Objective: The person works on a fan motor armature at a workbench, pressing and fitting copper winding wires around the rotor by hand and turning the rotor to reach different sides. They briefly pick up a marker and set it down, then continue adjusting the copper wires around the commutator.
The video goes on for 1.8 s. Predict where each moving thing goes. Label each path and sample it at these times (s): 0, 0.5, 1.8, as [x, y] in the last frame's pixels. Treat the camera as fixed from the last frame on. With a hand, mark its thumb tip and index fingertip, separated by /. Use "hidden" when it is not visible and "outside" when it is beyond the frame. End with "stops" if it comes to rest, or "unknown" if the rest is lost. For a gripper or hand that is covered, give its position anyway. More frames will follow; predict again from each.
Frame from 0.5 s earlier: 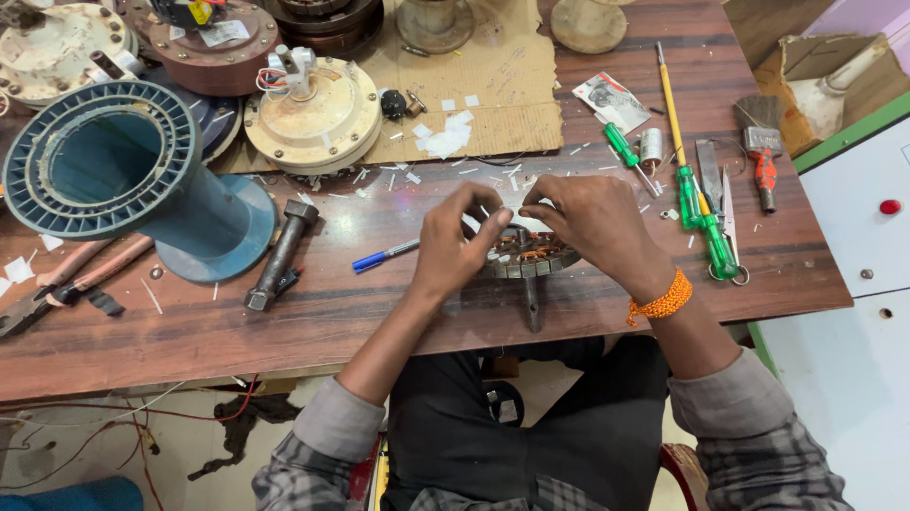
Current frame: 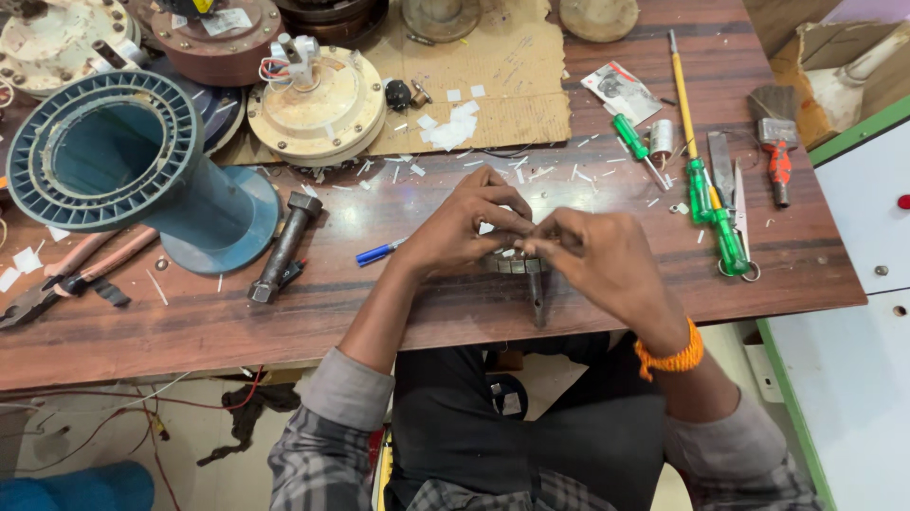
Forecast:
left hand: [516, 248]/[534, 233] [516, 249]/[531, 237] [535, 286]/[522, 248]
right hand: [528, 245]/[543, 234] [515, 283]/[538, 281] [545, 215]/[546, 210]

